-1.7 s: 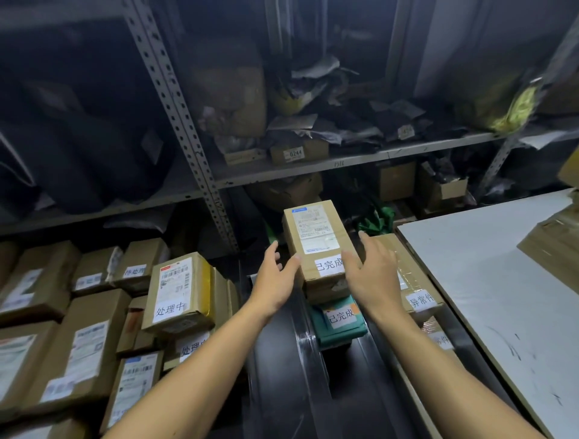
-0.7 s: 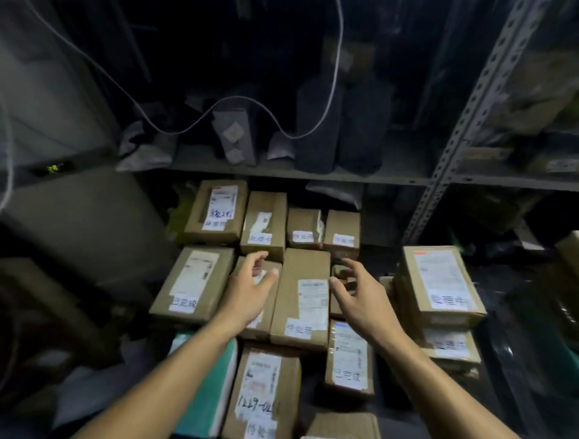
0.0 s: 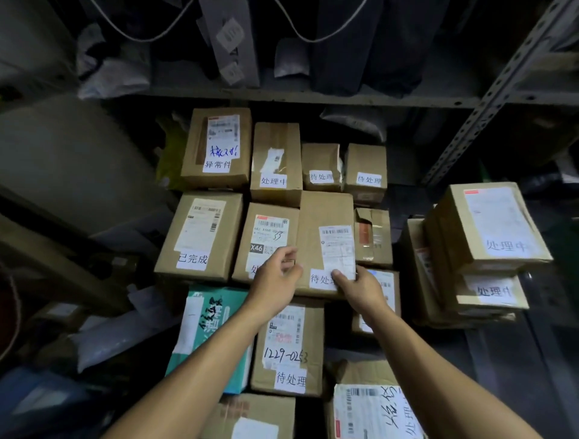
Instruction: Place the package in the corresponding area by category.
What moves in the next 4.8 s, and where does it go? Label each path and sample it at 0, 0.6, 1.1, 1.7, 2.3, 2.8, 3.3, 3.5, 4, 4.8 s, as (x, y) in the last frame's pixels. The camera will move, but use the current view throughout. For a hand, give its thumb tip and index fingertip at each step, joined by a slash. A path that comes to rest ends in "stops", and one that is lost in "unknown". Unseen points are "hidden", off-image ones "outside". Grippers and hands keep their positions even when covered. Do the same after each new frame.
long brown box labeled 待处理: (326, 243) (327, 239) (331, 240) (348, 228) (386, 205) (491, 249) outside outside outside outside
left hand: (299, 265)/(297, 248) (325, 272)/(322, 253) (324, 258)/(307, 248) (324, 244)/(317, 223) (366, 231)/(353, 213) (517, 319)/(442, 263) outside outside outside outside
right hand: (335, 272)/(341, 270) (326, 275)/(334, 271) (333, 279)/(337, 270) (357, 268)/(355, 259) (431, 273)/(418, 239) outside/(552, 283) outside outside outside outside

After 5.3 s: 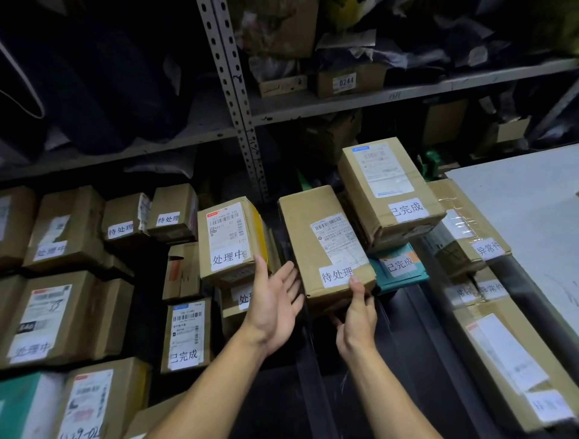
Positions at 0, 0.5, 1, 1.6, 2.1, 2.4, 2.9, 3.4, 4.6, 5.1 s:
long brown box labeled 待处理: (326, 246) (325, 258) stops
small brown box with blue-marked label 已完成: (186, 335) (186, 335) (186, 335) (186, 335) (186, 335) (186, 335) (186, 329) (140, 331) (332, 311) (448, 332)
left hand: (262, 252)/(295, 260) (263, 263)/(295, 273) (267, 268)/(300, 277) (219, 297)/(252, 284) (29, 361)/(74, 335) (25, 354)/(66, 336) (83, 336)/(107, 329) (111, 338)/(116, 326) (303, 325)/(300, 292) (442, 339)/(423, 307)
right hand: (349, 278)/(356, 279) (345, 291)/(347, 291) (343, 297)/(344, 295) (308, 303)/(309, 290) (140, 321)/(157, 303) (122, 330)/(167, 306) (147, 365)/(191, 316) (99, 379)/(149, 311) (317, 367)/(326, 340) (469, 386)/(451, 359)

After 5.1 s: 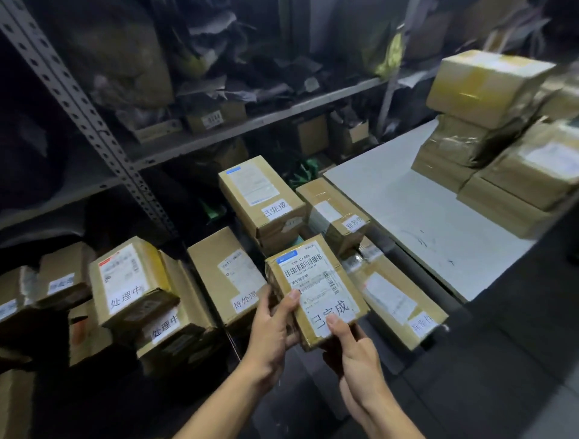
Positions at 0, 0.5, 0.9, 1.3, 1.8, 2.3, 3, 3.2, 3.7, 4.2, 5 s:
small brown box with blue-marked label 已完成: (315, 291) (317, 300) (296, 298) (303, 299) (327, 288) (327, 310) (318, 301) stops
small brown box with red print, labeled 处理中: (88, 330) (88, 330) (88, 330) (88, 330) (88, 330) (88, 330) (88, 330) (88, 330) (88, 330) (88, 330) outside
left hand: (299, 295)/(293, 279) (303, 301)/(302, 291) (281, 298)/(280, 289) (286, 299)/(286, 289) (265, 274)/(285, 284) (252, 288)/(286, 301) (250, 294)/(284, 306) (234, 295)/(268, 301) (73, 355)/(113, 337) outside outside
right hand: (325, 322)/(320, 310) (326, 325)/(321, 315) (298, 319)/(301, 314) (309, 322)/(307, 316) (337, 305)/(333, 302) (335, 324)/(334, 325) (325, 317)/(327, 332) (325, 306)/(323, 318) (116, 342)/(117, 336) (6, 410)/(60, 361) outside/(16, 366)

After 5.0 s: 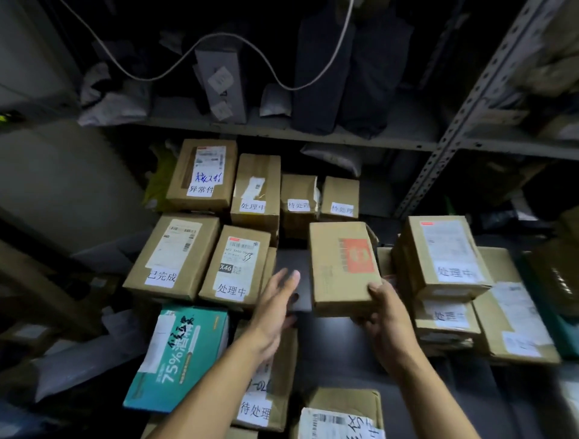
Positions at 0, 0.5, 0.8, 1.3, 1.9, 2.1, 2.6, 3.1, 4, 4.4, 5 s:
small brown box with red print, labeled 处理中: (345, 268) (396, 281) (445, 287) (533, 326) (571, 258) (521, 217) (480, 217) (464, 233) (465, 229) stops
worn square brown box with handwriting, labeled 处理中: (342, 420) (342, 420) (342, 420) (342, 420) (342, 420) (342, 420) (342, 420) (342, 420) (342, 420) (344, 434) (424, 424)
left hand: (299, 274)/(297, 270) (397, 271)/(368, 251) (483, 275)/(399, 225) (524, 314)/(511, 301) (448, 243)/(446, 245) (461, 210)/(466, 216) (485, 236)/(481, 216) (472, 249)/(431, 225) (335, 390)/(320, 366) (347, 406)/(331, 374) (404, 397)/(393, 366)
right hand: (369, 282)/(360, 273) (440, 311)/(413, 315) (456, 347)/(510, 291) outside/(567, 356) outside outside/(551, 249) (521, 238)/(514, 246) (516, 250)/(515, 246) (379, 403)/(389, 380) (376, 427)/(381, 405) outside

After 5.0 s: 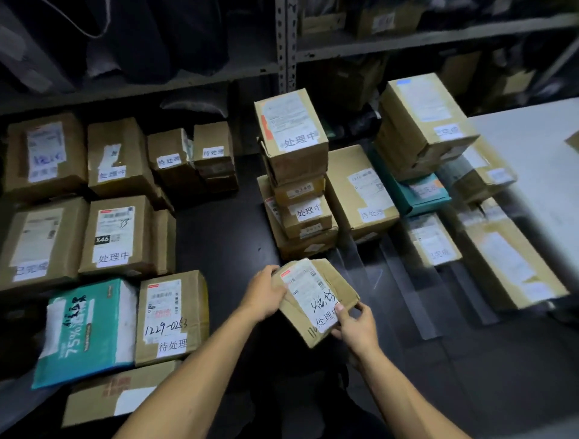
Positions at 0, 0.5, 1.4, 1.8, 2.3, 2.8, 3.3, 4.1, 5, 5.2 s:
worn square brown box with handwriting, labeled 处理中: (314, 299) (325, 279) stops
brown box marked 1229-0253: (171, 318) (171, 318) (171, 318) (171, 318) (175, 307) (205, 265) (276, 264) (387, 207) (369, 169) (369, 171)
left hand: (284, 283)/(277, 266) (298, 278)/(295, 259) (240, 272)/(227, 259) (177, 303)/(171, 292) (155, 311)/(149, 294) (181, 263)/(173, 254) (245, 268)/(254, 266) (388, 220)/(363, 211) (369, 192)/(344, 181) (373, 193)/(347, 178)
right hand: (336, 306)/(348, 303) (345, 295)/(357, 296) (291, 297)/(289, 304) (196, 298)/(218, 291) (189, 308)/(202, 309) (223, 258)/(226, 260) (303, 251)/(290, 239) (425, 222)/(422, 208) (401, 188)/(404, 180) (414, 188)/(421, 170)

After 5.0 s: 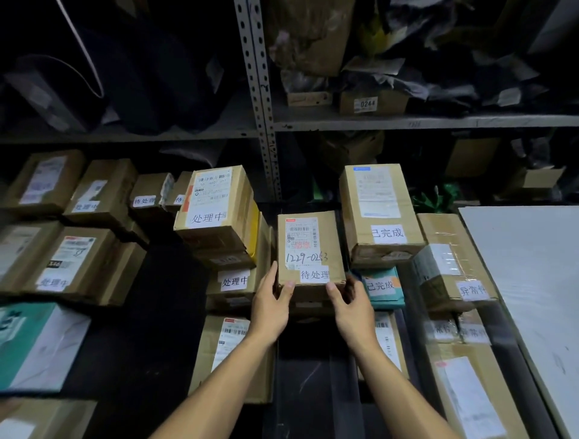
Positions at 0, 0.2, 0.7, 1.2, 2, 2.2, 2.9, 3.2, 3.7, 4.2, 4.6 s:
teal and blue 75% alcohol wipes box: (38, 347) (38, 347) (38, 347) (38, 347) (41, 339) (26, 337) (69, 297) (98, 277) (97, 253) (96, 288) (81, 277)
left hand: (292, 279)/(274, 259) (287, 283)/(269, 260) (152, 267)/(137, 247) outside outside outside outside outside/(27, 254) outside/(7, 271) outside/(13, 288) (14, 251)/(23, 250)
right hand: (328, 282)/(343, 272) (325, 292)/(347, 270) (160, 271)/(178, 230) outside/(26, 259) outside/(14, 336) outside outside/(24, 281) (32, 275)/(77, 249) (57, 210)/(69, 244) (20, 261)/(73, 288) (42, 268)/(85, 244)

